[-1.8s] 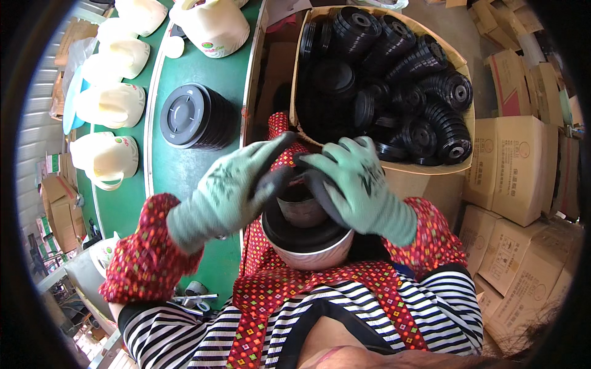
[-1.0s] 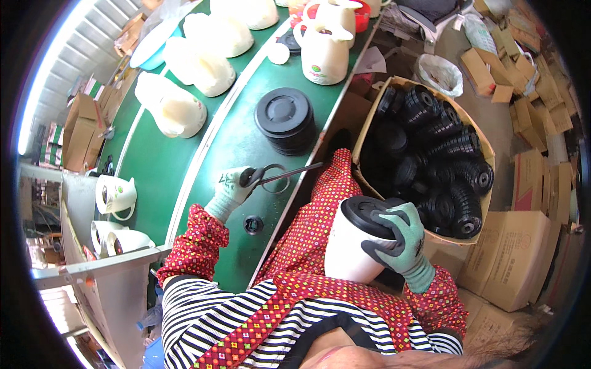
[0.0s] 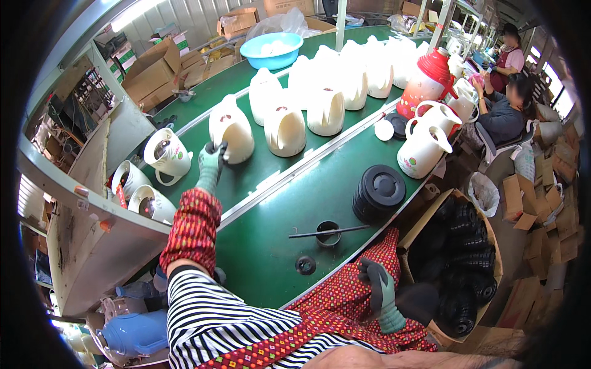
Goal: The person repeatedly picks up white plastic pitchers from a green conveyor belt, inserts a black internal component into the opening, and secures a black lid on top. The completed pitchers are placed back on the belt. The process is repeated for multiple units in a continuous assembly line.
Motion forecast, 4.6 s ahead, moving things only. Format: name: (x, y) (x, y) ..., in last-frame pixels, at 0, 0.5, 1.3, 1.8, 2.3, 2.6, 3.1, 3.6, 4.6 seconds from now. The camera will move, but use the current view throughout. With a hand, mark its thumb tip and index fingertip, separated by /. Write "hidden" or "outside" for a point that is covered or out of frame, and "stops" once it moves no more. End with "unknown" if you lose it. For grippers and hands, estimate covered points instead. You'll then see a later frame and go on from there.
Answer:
white plastic pitcher: (167, 155) (172, 147) (308, 230) (357, 288) (310, 272) (313, 262) (353, 281) (383, 299) (392, 306)
round black plastic lid: (383, 185) (383, 185) (383, 185) (383, 185) (382, 184) (382, 185) (395, 281) (416, 301) (426, 315)
left hand: (226, 141)/(220, 151) (189, 142)/(167, 139) (288, 267)/(286, 255) (317, 273)/(329, 256) (300, 256)/(312, 241) (302, 258)/(310, 240) (347, 276)/(356, 255) (338, 251)/(346, 250) (347, 243)/(352, 242)
right hand: (371, 269)/(363, 261) (367, 271)/(360, 264) (332, 221)/(329, 212) (408, 296)/(397, 268) (361, 200)/(383, 165) (369, 194)/(385, 167) (386, 302)/(408, 254) (429, 309)/(438, 270) (424, 326)/(449, 288)

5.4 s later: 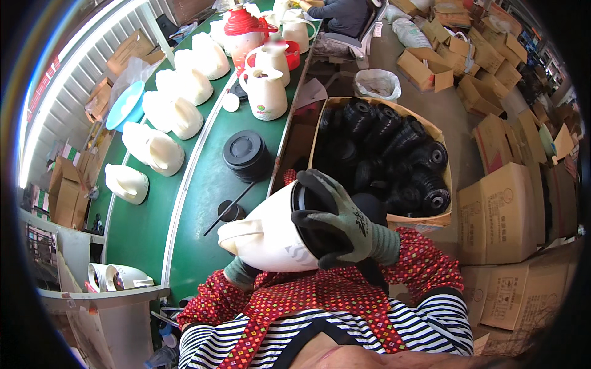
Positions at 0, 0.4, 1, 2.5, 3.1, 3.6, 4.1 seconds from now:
white plastic pitcher: (270, 232) (289, 227) (282, 231) (281, 239) (318, 226) (317, 242) (317, 196)
metal socket wrench with rod handle: (230, 211) (230, 211) (230, 211) (230, 211) (230, 211) (231, 213) (310, 185)
round black plastic lid: (317, 220) (346, 229) hidden hidden hidden (312, 210) (319, 183)
left hand: (269, 221)/(281, 217) (251, 207)/(246, 200) (268, 268)/(275, 218) (273, 231)/(266, 207) (309, 283)/(319, 249) (223, 231)/(223, 213) (285, 196)/(292, 176)
right hand: (317, 265)/(297, 206) (328, 214)/(324, 192) (323, 248)/(301, 216) (279, 224)/(280, 195) (333, 173)/(327, 179) (330, 209)/(327, 208) (304, 173)/(301, 167)

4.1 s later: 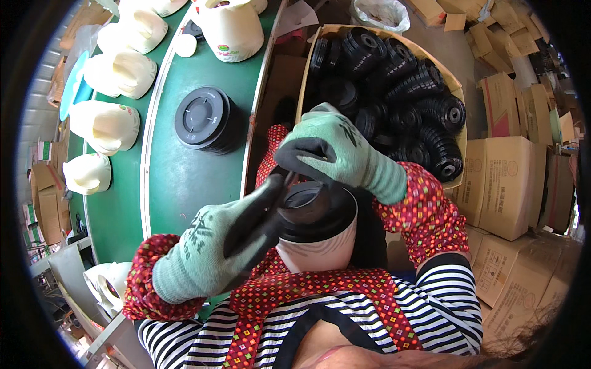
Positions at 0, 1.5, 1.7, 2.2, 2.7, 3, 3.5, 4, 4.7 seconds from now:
white plastic pitcher: (316, 244) (317, 245) (312, 248) (303, 200) (114, 179) (111, 170) (114, 164) stops
white plastic pitcher: (115, 281) (115, 281) (115, 281) (115, 281) (115, 281) (115, 281) (112, 274) (140, 276) (205, 258)
metal socket wrench with rod handle: (303, 198) (306, 185) (232, 181) (208, 199) stops
round black plastic lid: (319, 220) (316, 220) (318, 212) (369, 171) hidden hidden hidden hidden hidden
left hand: (264, 228)/(272, 181) (261, 181)/(264, 184) (208, 201)/(214, 201) (229, 252)/(195, 215) (123, 201)/(127, 195) (118, 180)/(115, 183) (120, 255)/(112, 264) (182, 285)/(168, 279) (203, 244)/(201, 210)
right hand: (292, 167)/(287, 153) (329, 193)/(324, 142) (334, 240)/(325, 184) (351, 157)/(335, 154) (247, 185)/(241, 171) (265, 187)/(255, 180) (251, 213)/(242, 208) (166, 232)/(174, 195) (225, 229)/(221, 211)

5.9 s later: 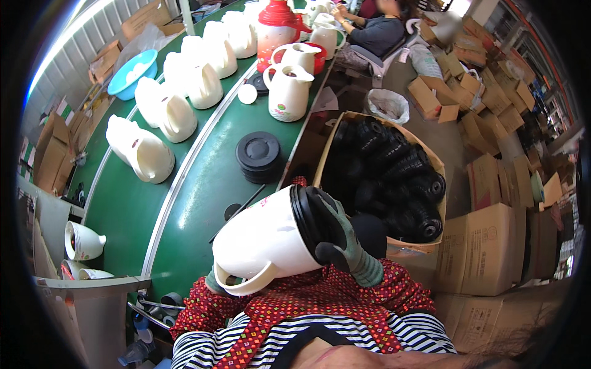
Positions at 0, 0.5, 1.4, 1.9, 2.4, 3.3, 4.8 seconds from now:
white plastic pitcher: (264, 240) (291, 241) (293, 243) (292, 243) (310, 241) (325, 248) (328, 258)
round black plastic lid: (312, 224) (348, 228) (345, 236) (344, 238) hidden hidden (327, 230)
left hand: (263, 242)/(263, 215) (257, 229)/(265, 214) (243, 218)/(239, 207) (271, 230)/(282, 217) (272, 208)/(267, 193) (310, 281)/(326, 249) (231, 232)/(231, 212)
right hand: (314, 248)/(314, 193) (349, 249)/(352, 194) (344, 220)/(322, 205) (339, 271)/(340, 219) (348, 235)/(349, 203) (346, 277)/(331, 251) (344, 234)/(345, 229)

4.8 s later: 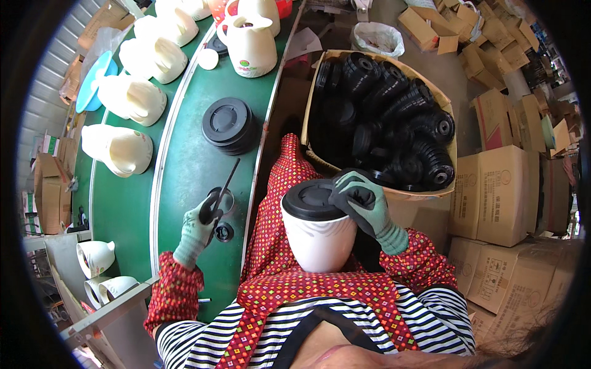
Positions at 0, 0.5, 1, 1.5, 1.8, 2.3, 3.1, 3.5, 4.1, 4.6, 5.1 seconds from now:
white plastic pitcher: (319, 235) (333, 204) (357, 218) (317, 220) (322, 224) (317, 228) (103, 194) (99, 176) stops
white plastic pitcher: (95, 257) (95, 257) (95, 257) (95, 257) (95, 257) (95, 257) (95, 257) (95, 257) (99, 239) (146, 234) (253, 211)
metal socket wrench with rod handle: (220, 198) (322, 172) (319, 176) (317, 179) (315, 177) (215, 200) (210, 195) stops
round black plastic lid: (316, 199) (336, 194) (317, 200) (300, 204) (308, 202) (317, 190) hidden hidden hidden hidden hidden
left hand: (219, 214)/(215, 192) (297, 196)/(307, 155) (361, 193)/(359, 147) (312, 153)/(317, 142) (297, 146)/(296, 144) (208, 213)/(203, 218) (115, 209)/(120, 208) (101, 184)/(98, 196) (100, 233)/(94, 241) (173, 260)/(155, 236) (219, 226)/(205, 195)
right hand: (336, 204)/(336, 197) (307, 151)/(301, 141) (330, 165)/(321, 158) (332, 207)/(335, 165) (334, 198)/(335, 160) (329, 211)/(335, 187) (265, 184)/(259, 183) (269, 193)/(263, 192) (260, 198)/(255, 195) (178, 195)/(189, 159) (311, 186)/(294, 168)

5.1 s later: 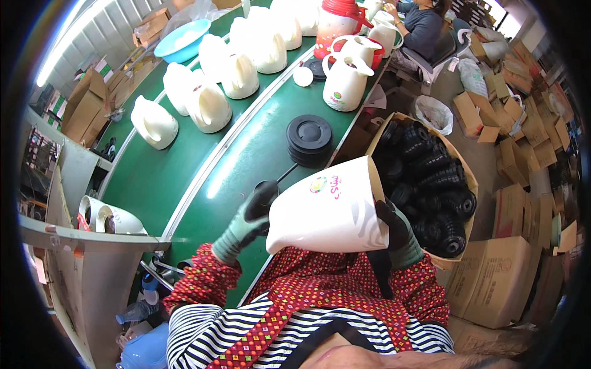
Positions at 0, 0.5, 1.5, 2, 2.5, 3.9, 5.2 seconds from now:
white plastic pitcher: (328, 208) (266, 211) (312, 214) (354, 226) (365, 237) (380, 239) (374, 238)
round black plastic lid: (309, 133) (311, 133) (357, 207) (387, 222) (391, 237) hidden hidden
left hand: (276, 215)/(272, 184) (247, 206)/(259, 195) (298, 212)/(301, 189) (308, 197)/(314, 173) (316, 200)/(314, 161) (337, 238)/(363, 190) (325, 249)/(363, 229)
right hand: (378, 206)/(361, 191) (297, 156)/(311, 124) (358, 215)/(358, 176) (390, 219)/(390, 183) (386, 222)/(378, 197) (362, 268)/(371, 229) (365, 264)/(368, 234)

